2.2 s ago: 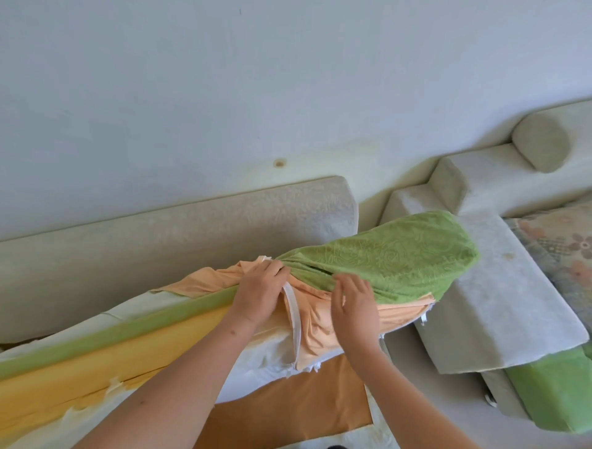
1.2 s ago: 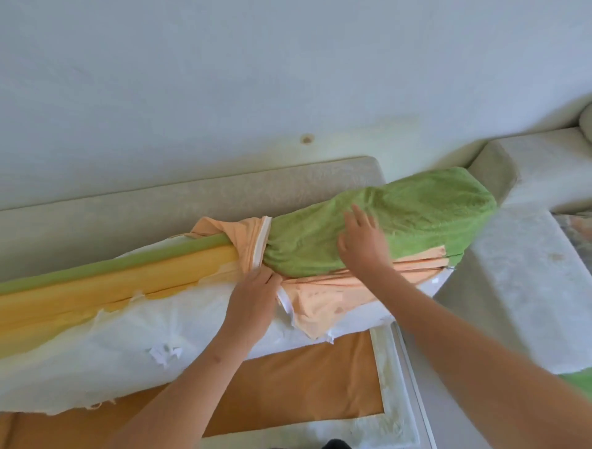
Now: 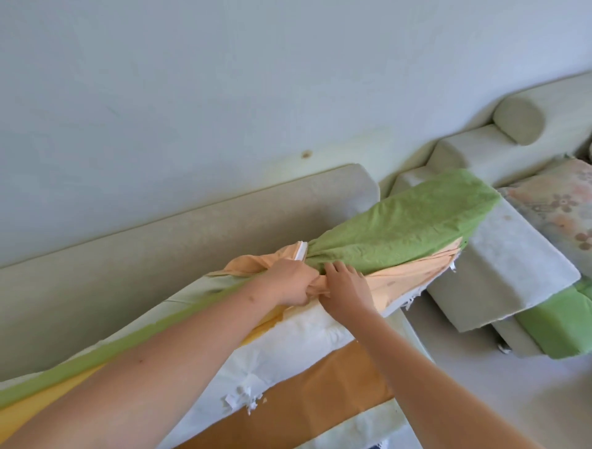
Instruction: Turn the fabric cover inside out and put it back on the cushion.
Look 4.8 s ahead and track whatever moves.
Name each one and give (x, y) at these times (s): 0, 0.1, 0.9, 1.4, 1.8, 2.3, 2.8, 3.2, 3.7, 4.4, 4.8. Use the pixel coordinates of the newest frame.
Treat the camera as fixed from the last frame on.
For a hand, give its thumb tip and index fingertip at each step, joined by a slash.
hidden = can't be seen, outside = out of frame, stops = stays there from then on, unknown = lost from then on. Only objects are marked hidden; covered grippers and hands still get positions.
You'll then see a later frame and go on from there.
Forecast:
green and peach fabric cover: (379, 239) (383, 246) (356, 260) (309, 280) (288, 227) (306, 266) (285, 292) (245, 325) (202, 394) (226, 417) (207, 436)
white and yellow foam cushion: (264, 338) (266, 339) (241, 354) (145, 368) (171, 361) (157, 384) (109, 423) outside outside outside outside
left hand: (305, 291)/(305, 289) (291, 291)/(297, 294) (256, 312)/(255, 300) (243, 370)/(226, 368) (194, 301)/(193, 298) (187, 358)/(186, 332) (126, 390)/(140, 382) (79, 423)/(114, 375) outside outside outside
right hand: (322, 290)/(325, 277) (319, 296)/(318, 289) (287, 311)/(279, 304) (243, 351)/(251, 343) (213, 344)/(238, 305) (211, 346)/(213, 335) (166, 390)/(177, 376) (111, 420)/(106, 407) outside outside outside

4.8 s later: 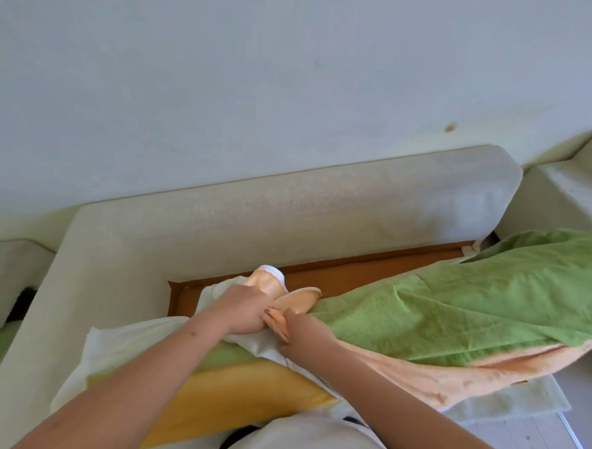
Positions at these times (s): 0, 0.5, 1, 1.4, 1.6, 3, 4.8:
green and peach fabric cover: (435, 319) (365, 337) (267, 327) (254, 349) (261, 358) (247, 348) (188, 267)
white and yellow foam cushion: (240, 384) (160, 414) (93, 393) (100, 413) (110, 429) (211, 425) (189, 315)
left hand: (262, 313)/(259, 317) (224, 348)/(224, 355) (122, 341)/(151, 294) (139, 351)/(138, 347) (135, 365)/(139, 361) (135, 331)/(143, 333) (110, 317)/(120, 312)
right hand: (278, 345)/(287, 327) (209, 341)/(243, 347) (132, 325)/(113, 337) (157, 318)/(169, 316) (170, 326)/(193, 340) (61, 446)/(68, 393) (153, 288)/(160, 294)

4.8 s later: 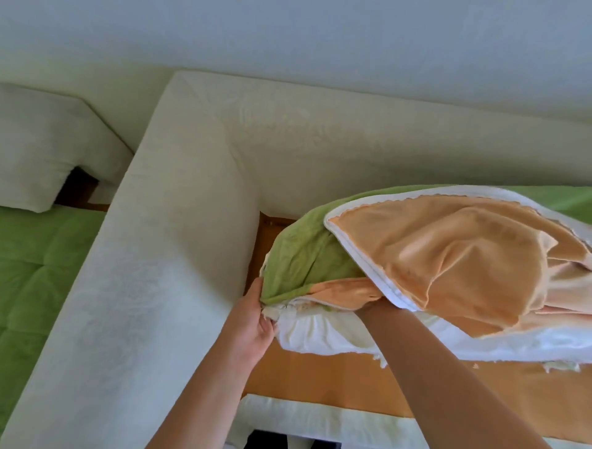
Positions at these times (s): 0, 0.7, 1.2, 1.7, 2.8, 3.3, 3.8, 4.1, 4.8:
green and peach fabric cover: (444, 245) (453, 201) (415, 230) (448, 257) hidden outside outside outside outside
white and yellow foam cushion: (453, 341) (477, 304) (432, 321) (478, 347) hidden outside outside outside outside
left hand: (268, 280)/(284, 276) (295, 232)/(305, 225) (277, 277)/(273, 268) (268, 292)/(277, 288) unknown
right hand: (359, 259)/(345, 263) (405, 223)/(396, 212) (379, 271)/(372, 256) (412, 309)/(412, 300) unknown

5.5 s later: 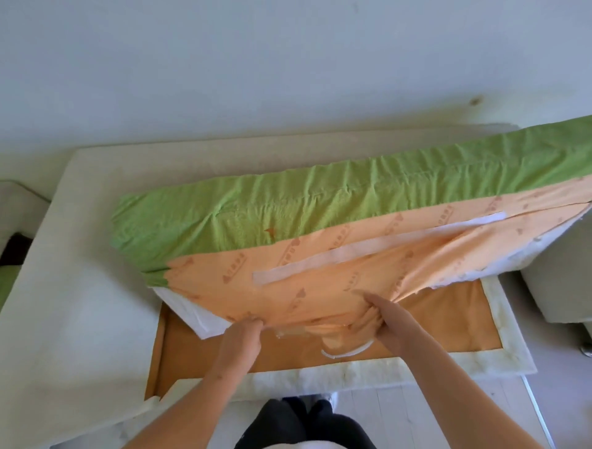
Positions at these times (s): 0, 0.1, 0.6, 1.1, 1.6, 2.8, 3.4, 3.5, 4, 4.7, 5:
green and peach fabric cover: (347, 231) (345, 240) (335, 264) (344, 289) (339, 272) (341, 208) (339, 203) (338, 202) (391, 193) (448, 185) (436, 189)
white and yellow foam cushion: (347, 250) (347, 253) (339, 269) (344, 290) (336, 279) (337, 236) (336, 235) (331, 234) (356, 229) (387, 222) (378, 223)
left hand: (254, 330)/(264, 323) (261, 338)/(267, 340) (265, 360)/(274, 360) (281, 347)/(270, 357) (282, 297)/(281, 293) (276, 218)/(269, 217) (302, 240)/(290, 227) (363, 256)/(348, 244) (413, 279)/(413, 271) (456, 229)/(438, 227) (448, 223)/(426, 204)
right hand: (361, 294)/(353, 299) (363, 293)/(356, 298) (349, 294)/(347, 295) (330, 325)/(328, 344) (328, 341)/(332, 339) (346, 304)/(351, 306) (342, 299)/(343, 305) (347, 302)/(345, 305) (461, 273)/(450, 286) (485, 239)/(484, 249) (496, 262)/(506, 286)

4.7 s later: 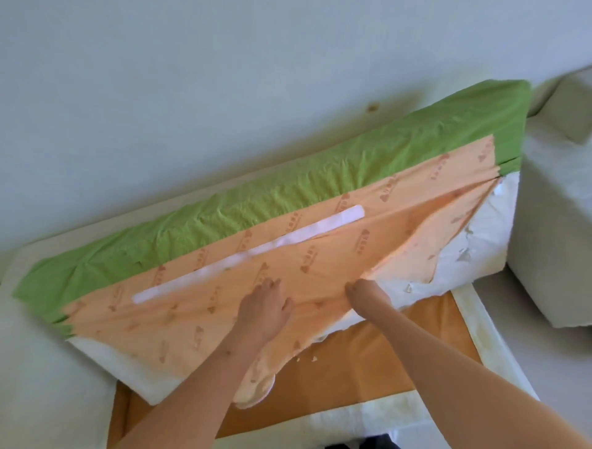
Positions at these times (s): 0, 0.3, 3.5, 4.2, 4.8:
green and peach fabric cover: (291, 236) (290, 239) hidden (428, 192) (452, 163)
white and yellow foam cushion: (296, 264) (296, 263) (492, 230) stops
left hand: (291, 293)/(283, 289) (318, 272)/(293, 253) unknown
right hand: (353, 287)/(353, 300) (365, 315)/(369, 348) unknown

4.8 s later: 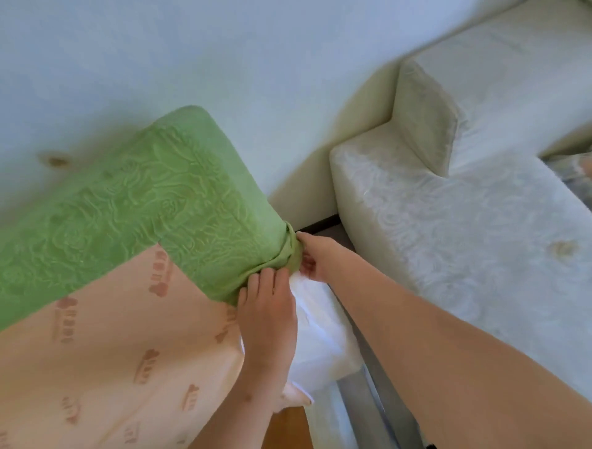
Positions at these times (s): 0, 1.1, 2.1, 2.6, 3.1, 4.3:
green and peach fabric cover: (148, 278) (197, 287) (212, 306) (218, 309) (253, 323) (250, 324)
white and yellow foam cushion: (319, 333) (299, 361) (338, 383) (346, 374) (309, 407) (320, 384)
left hand: (278, 289)/(281, 277) (337, 327)/(339, 336) (287, 361)/(297, 359) (300, 345)/(304, 329) (363, 394)/(343, 383) (368, 425)/(372, 418)
right hand: (295, 231)/(291, 243) (327, 298)/(326, 312) (352, 331)/(356, 340) (348, 326)/(344, 336) (350, 351)/(351, 366) (359, 336)/(355, 338)

